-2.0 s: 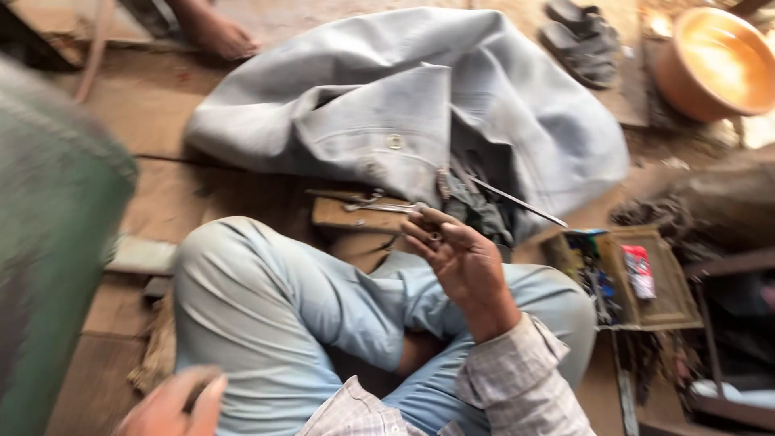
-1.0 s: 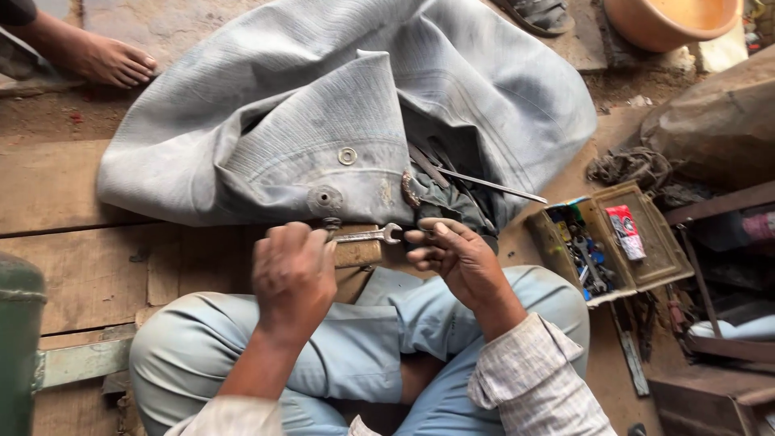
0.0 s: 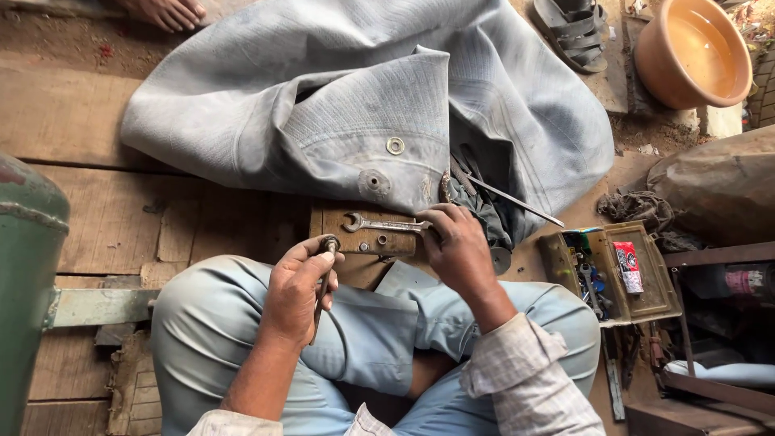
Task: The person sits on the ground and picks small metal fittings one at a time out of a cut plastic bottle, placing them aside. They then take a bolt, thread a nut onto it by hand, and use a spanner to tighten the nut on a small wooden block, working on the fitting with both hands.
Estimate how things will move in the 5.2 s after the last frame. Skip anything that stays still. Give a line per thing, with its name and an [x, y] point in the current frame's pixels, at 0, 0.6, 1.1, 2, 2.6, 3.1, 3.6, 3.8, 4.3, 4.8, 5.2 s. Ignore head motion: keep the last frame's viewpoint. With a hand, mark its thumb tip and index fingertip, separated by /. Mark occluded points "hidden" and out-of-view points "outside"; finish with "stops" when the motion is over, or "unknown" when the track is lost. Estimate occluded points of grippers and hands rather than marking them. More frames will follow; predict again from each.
silver open-ended spanner: [390, 225] [450, 217] [402, 328] [406, 347] [414, 352] [410, 366] [411, 381] [420, 368] [424, 302] [436, 316] [430, 340]
long bent metal valve stem bolt: [323, 282] [324, 281] [352, 324] [379, 344] [374, 354] [349, 409] [381, 390] [388, 372] [396, 310] [397, 306] [391, 334]
left hand: [329, 256]/[336, 243] [328, 257]/[338, 240] [353, 282]/[373, 267] [383, 331]/[390, 300] [384, 352]/[387, 321] [392, 368]/[398, 356] [397, 407]/[404, 396] [398, 393]/[399, 373] [403, 323]/[397, 290] [397, 285]/[408, 307] [390, 313]/[388, 347]
right hand: [419, 234]/[417, 217] [453, 247]/[449, 240] [401, 343]/[389, 345] [398, 361]/[408, 377] [407, 368]/[431, 372] [407, 374]/[427, 386] [416, 393]/[441, 386] [423, 380]/[444, 368] [452, 317]/[462, 314] [444, 341]/[439, 335] [449, 357]/[438, 360]

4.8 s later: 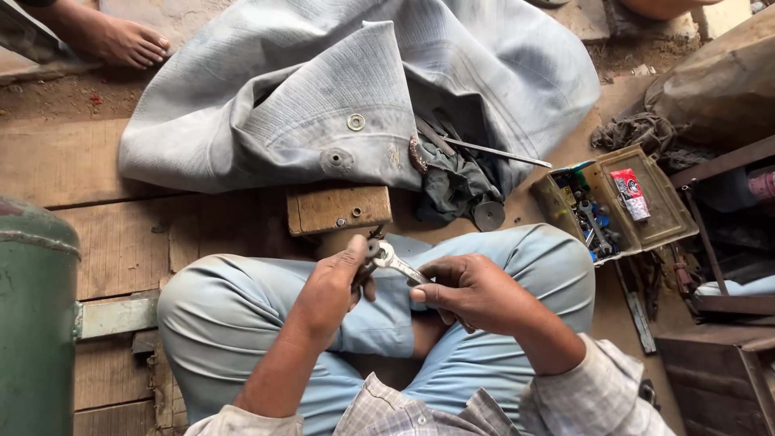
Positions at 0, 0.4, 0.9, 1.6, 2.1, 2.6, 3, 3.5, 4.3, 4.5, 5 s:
silver open-ended spanner: [409, 271] [405, 295] [405, 305] [376, 256] [378, 226] [381, 236] [382, 242] [396, 265] [391, 251] [392, 254] [400, 271]
long bent metal valve stem bolt: [366, 266] [362, 293] [365, 302] [360, 232] [374, 223] [379, 230] [377, 232] [373, 243] [368, 251] [370, 255] [368, 287]
left hand: [364, 247]/[381, 268] [360, 275]/[366, 307] [365, 289]/[377, 310] [351, 227]/[374, 228] [381, 233]/[372, 224] [383, 237]/[374, 221] [391, 244]/[377, 224] [371, 250]/[363, 230] [359, 241]/[376, 275] [361, 247]/[366, 285] [368, 298]/[345, 312]
right hand: [416, 292]/[415, 289] [421, 306]/[416, 312] [414, 314]/[414, 320] [380, 274]/[384, 268] [391, 265]/[370, 262] [399, 264]/[378, 272] [398, 270]/[384, 287] [409, 257]/[420, 295] [397, 255]/[402, 285] [397, 260]/[410, 289] [410, 280]/[438, 275]

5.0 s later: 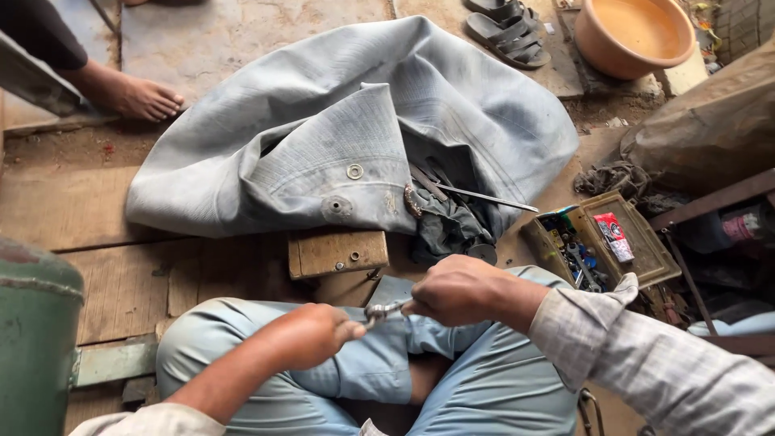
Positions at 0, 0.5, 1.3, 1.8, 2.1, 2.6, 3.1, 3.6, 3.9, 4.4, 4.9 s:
silver open-ended spanner: [397, 306] [393, 267] [395, 228] [396, 233] [389, 240] [406, 272] [387, 271] [393, 271] [388, 272] [393, 281] [402, 252]
long bent metal valve stem bolt: [366, 322] [371, 300] [361, 257] [350, 233] [346, 232] [363, 273] [350, 257] [339, 302] [351, 268] [357, 279] [346, 273]
left hand: [366, 334]/[342, 348] [372, 304]/[347, 319] [355, 252]/[363, 297] [345, 235]/[344, 273] [342, 239]/[353, 274] [354, 278]/[378, 284] [352, 270]/[360, 290] [348, 270]/[360, 288] [351, 275]/[367, 279] [355, 284]/[361, 279] [338, 281]/[336, 258]
right hand: [407, 316]/[435, 311] [392, 241]/[398, 230] [401, 201]/[411, 233] [393, 248]/[407, 252] [391, 254]/[400, 261] [419, 284]/[426, 301] [398, 285]/[391, 288] [396, 279]/[407, 283] [389, 279]/[401, 286] [393, 287]/[408, 291] [435, 261]/[424, 245]

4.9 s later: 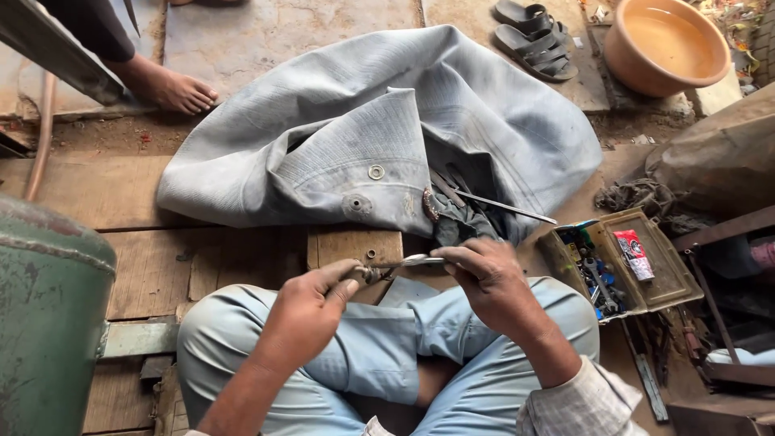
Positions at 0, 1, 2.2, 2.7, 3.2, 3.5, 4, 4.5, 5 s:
silver open-ended spanner: [414, 260] [395, 281] [392, 293] [361, 298] [429, 265] [378, 277] [377, 280] [372, 184] [374, 185]
long bent metal valve stem bolt: [361, 276] [364, 269] [367, 287] [344, 242] [398, 315] [357, 258] [321, 235] [330, 238] [357, 246]
left hand: [354, 283]/[353, 262] [361, 279]/[359, 258] [360, 293]/[367, 291] [342, 248]/[341, 245] [392, 317]/[387, 315] [353, 268]/[358, 263] [327, 240]/[324, 232] [330, 248]/[328, 235] [361, 263]/[339, 230]
right hand: [445, 270]/[435, 255] [409, 298]/[406, 266] [397, 309]/[397, 314] [345, 346]/[359, 306] [444, 195]/[436, 203] [388, 269]/[378, 298] [386, 305]/[379, 328] [379, 215]/[385, 206] [375, 234]/[366, 241]

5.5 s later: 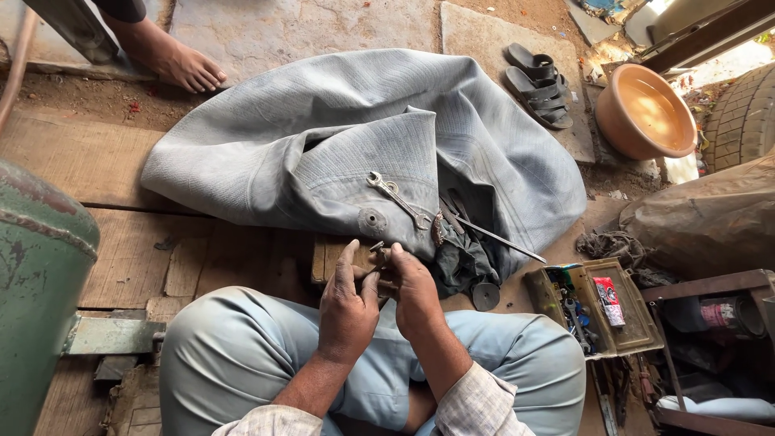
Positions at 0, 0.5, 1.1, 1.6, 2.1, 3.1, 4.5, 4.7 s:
long bent metal valve stem bolt: [373, 259] [370, 264] [363, 314] [335, 277] [341, 278] [350, 268] [369, 264] [375, 277]
small metal nut: [382, 273] [382, 273] [382, 273] [382, 273] [382, 273] [409, 287] [380, 287] [384, 298]
small metal nut: hidden hidden hidden [405, 315] [396, 273] [393, 269] hidden hidden
left hand: [375, 277]/[355, 241] [370, 273]/[358, 245] [369, 266]/[366, 261] [313, 238]/[308, 231] [317, 239]/[315, 234] [315, 241]/[315, 240] [342, 251]/[351, 259] [344, 252]/[353, 254]
right hand: [395, 250]/[385, 254] [386, 254]/[373, 260] [379, 285]/[356, 300] [408, 305]/[401, 295] [404, 269]/[400, 249] [411, 296]/[412, 278] [392, 287]/[388, 265] [416, 278]/[391, 272]

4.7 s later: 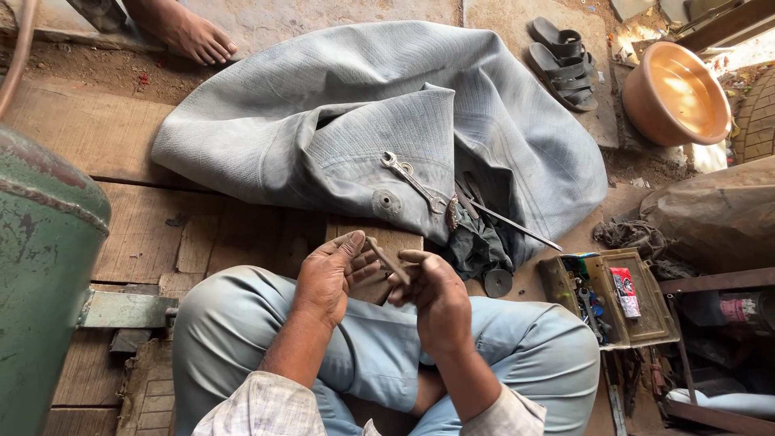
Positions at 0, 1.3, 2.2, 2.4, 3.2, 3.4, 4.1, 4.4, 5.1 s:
small metal nut: [395, 282] [399, 253] stops
left hand: [355, 234]/[364, 237] [405, 273]/[393, 243] stops
right hand: [429, 263]/[403, 256] [399, 264]/[402, 254] stops

